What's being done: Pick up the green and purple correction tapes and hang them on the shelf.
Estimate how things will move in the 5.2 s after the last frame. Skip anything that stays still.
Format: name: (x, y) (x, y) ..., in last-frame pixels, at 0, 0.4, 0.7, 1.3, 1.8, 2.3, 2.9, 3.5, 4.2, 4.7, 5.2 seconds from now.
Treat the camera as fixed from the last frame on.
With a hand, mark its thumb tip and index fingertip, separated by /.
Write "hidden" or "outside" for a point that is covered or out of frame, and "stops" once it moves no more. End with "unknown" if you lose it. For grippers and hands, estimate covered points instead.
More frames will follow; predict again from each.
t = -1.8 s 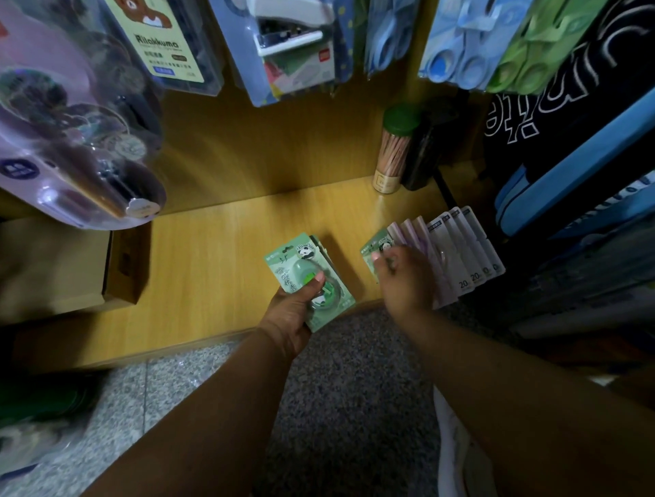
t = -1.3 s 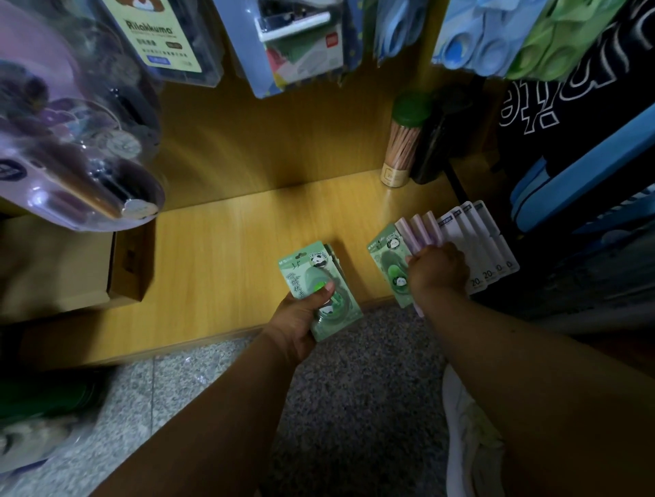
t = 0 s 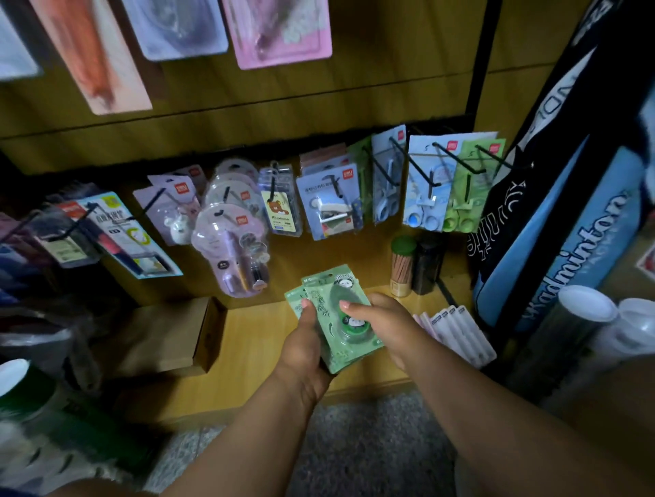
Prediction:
green panda correction tape pack: (346, 313) (357, 296) (407, 208) hidden outside hidden hidden hidden hidden hidden hidden
green panda correction tape pack: (307, 310) (302, 292) (303, 208) hidden outside outside hidden hidden outside outside hidden
green panda correction tape pack: hidden hidden hidden hidden hidden hidden (274, 83) (320, 128) (322, 134) (323, 129) (328, 117)
left hand: (307, 299)/(344, 301) (328, 271)/(342, 267) (331, 201)/(349, 197) (333, 34)/(344, 65) (325, 39)/(332, 78) (327, 32)/(334, 66) (337, 8)/(342, 42) (300, 24)/(327, 61) (307, 34)/(330, 70) (306, 31)/(328, 64) (318, 5)/(342, 37)
right hand: (336, 300)/(340, 304) (346, 273)/(344, 273) (369, 212)/(366, 211) outside outside outside (356, 44)/(362, 60) outside outside outside outside

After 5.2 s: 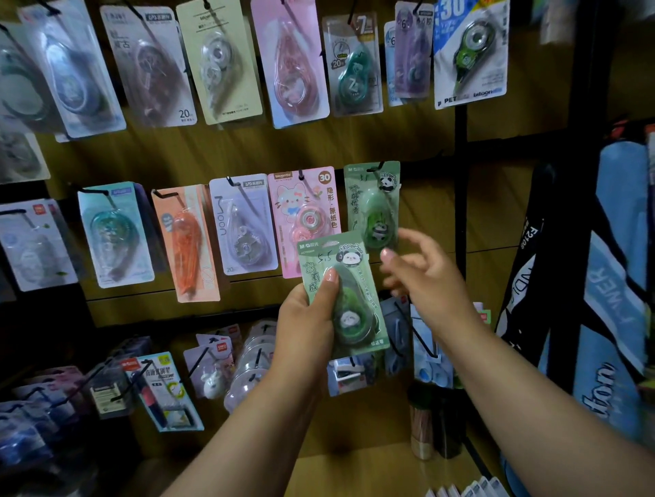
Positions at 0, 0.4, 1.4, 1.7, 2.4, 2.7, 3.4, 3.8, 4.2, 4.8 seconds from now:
green panda correction tape pack: (343, 294) (385, 258) (388, 207) (379, 212) (369, 211) stops
left hand: (336, 270)/(351, 280) (383, 250)/(360, 227) (387, 202)/(354, 177) (380, 207)/(354, 182) (373, 252)/(361, 236) (397, 327)/(401, 353) (420, 475)/(422, 491) outside outside outside
right hand: (382, 252)/(397, 228) (393, 256)/(416, 214) (398, 196)/(416, 171) (387, 203)/(402, 174) (410, 246)/(427, 225) (426, 317)/(433, 322) (477, 464)/(481, 477) outside outside outside

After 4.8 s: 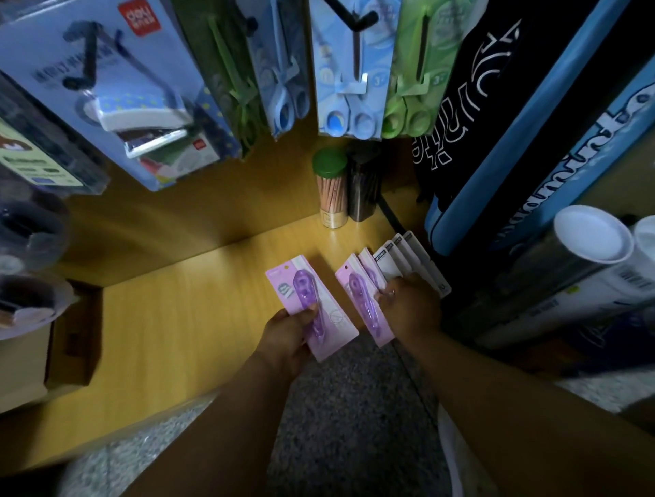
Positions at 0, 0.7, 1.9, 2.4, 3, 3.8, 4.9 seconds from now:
purple correction tape pack: (311, 307) (287, 312) (277, 318) (262, 311) hidden hidden hidden
purple correction tape pack: (365, 299) (320, 284) (298, 313) (293, 292) (329, 257) hidden hidden
purple correction tape pack: (374, 272) (374, 272) (343, 264) (328, 281) (397, 269) hidden hidden
left hand: (319, 309)/(320, 302) (293, 308)/(296, 302) (295, 296)/(296, 300) (308, 279)/(313, 273) (384, 286)/(358, 239) unknown
right hand: (378, 288)/(388, 290) (341, 283)/(342, 287) (369, 269)/(369, 280) (364, 288)/(358, 290) (412, 280)/(410, 279) unknown

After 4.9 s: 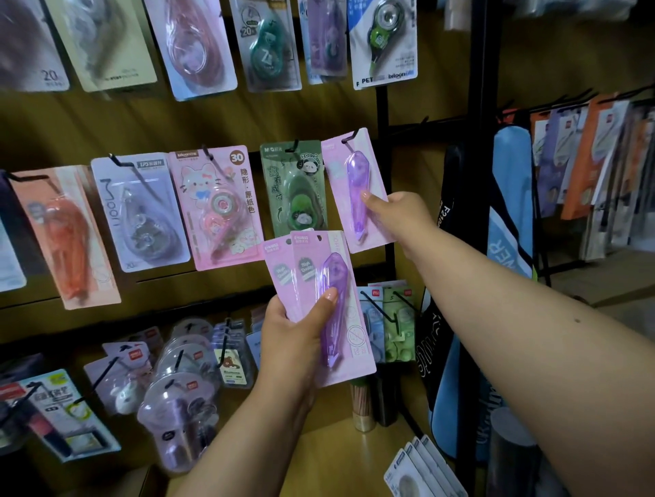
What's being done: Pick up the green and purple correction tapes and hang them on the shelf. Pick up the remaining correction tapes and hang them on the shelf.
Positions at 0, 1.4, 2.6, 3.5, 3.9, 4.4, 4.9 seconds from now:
purple correction tape pack: (285, 284) (317, 286) (363, 210) (361, 194) (356, 192) stops
purple correction tape pack: (330, 305) (361, 194) (327, 139) hidden hidden hidden hidden
purple correction tape pack: (357, 191) (327, 196) hidden hidden hidden hidden hidden
left hand: (335, 291)/(318, 285) (327, 273)/(318, 265) (319, 253)/(341, 271) (322, 276)/(327, 282) (320, 293)/(324, 299) (330, 340)/(333, 343) (348, 424)/(351, 430)
right hand: (361, 187)/(371, 210) (358, 155)/(361, 177) (359, 188)/(359, 198) (354, 170)/(358, 184) (356, 187)/(370, 209) (383, 252)/(384, 276) (387, 398)/(402, 424)

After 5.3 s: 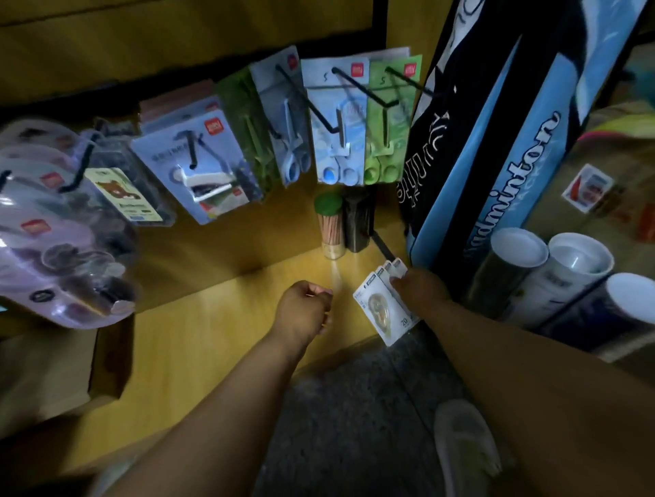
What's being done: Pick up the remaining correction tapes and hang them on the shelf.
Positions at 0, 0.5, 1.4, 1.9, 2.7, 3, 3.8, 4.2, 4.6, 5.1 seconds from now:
white pack of beige correction tape: (382, 308) (379, 309) (342, 316) (319, 324) (311, 317) (308, 319) (292, 307) (301, 305) (304, 313) (296, 320)
white pack of beige correction tape: (394, 291) (394, 291) (386, 300) (362, 283) (340, 309) (337, 313) (303, 284) (354, 287) (357, 292) (349, 300)
white pack of pink correction tape: (394, 271) (394, 271) (394, 271) (394, 271) (382, 301) (383, 301) (332, 297) (335, 299) (338, 303) (331, 310)
white pack of blue correction tape: (402, 266) (402, 266) (402, 266) (402, 266) (402, 266) (402, 266) (402, 266) (402, 266) (394, 294) (387, 288)
left hand: (325, 292)/(328, 295) (343, 317)/(343, 322) (344, 320)/(348, 312) (322, 325)/(324, 311) (334, 316)/(339, 308) (334, 321)/(336, 313) (314, 300)/(325, 302) (338, 307)/(334, 305) (338, 311)/(336, 309) (328, 318)/(327, 317)
right hand: (393, 272)/(398, 278) (395, 306)/(408, 298) (400, 295)/(416, 296) (385, 288)/(386, 295) (402, 306)/(411, 317) (399, 313)/(409, 327) (355, 313)/(356, 316) (358, 314)/(358, 316) (409, 312)/(408, 324) (405, 314)/(405, 320)

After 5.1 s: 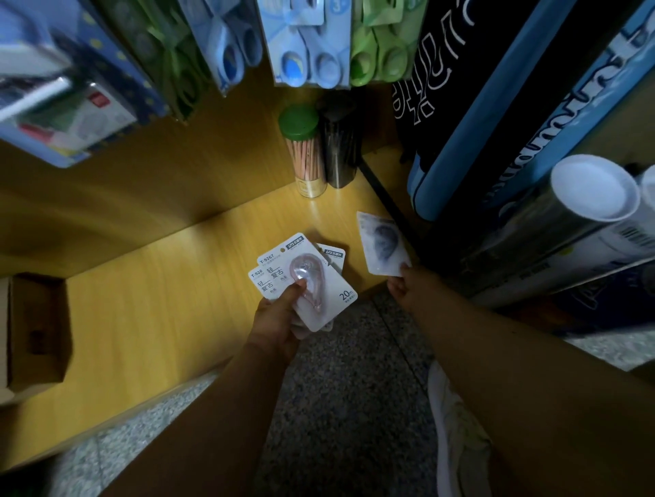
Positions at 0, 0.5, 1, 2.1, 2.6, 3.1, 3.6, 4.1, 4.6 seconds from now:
white pack of beige correction tape: (266, 284) (229, 279) (193, 282) hidden hidden hidden hidden hidden hidden
white pack of pink correction tape: (308, 282) (271, 275) (246, 273) hidden hidden hidden hidden hidden hidden
white pack of blue correction tape: (384, 245) (309, 277) (326, 414) hidden hidden hidden hidden hidden hidden
left hand: (306, 281)/(306, 276) (287, 274)/(280, 260) (293, 297)/(272, 251) unknown
right hand: (401, 266)/(400, 270) (347, 266)/(346, 258) (318, 264)/(322, 250) unknown

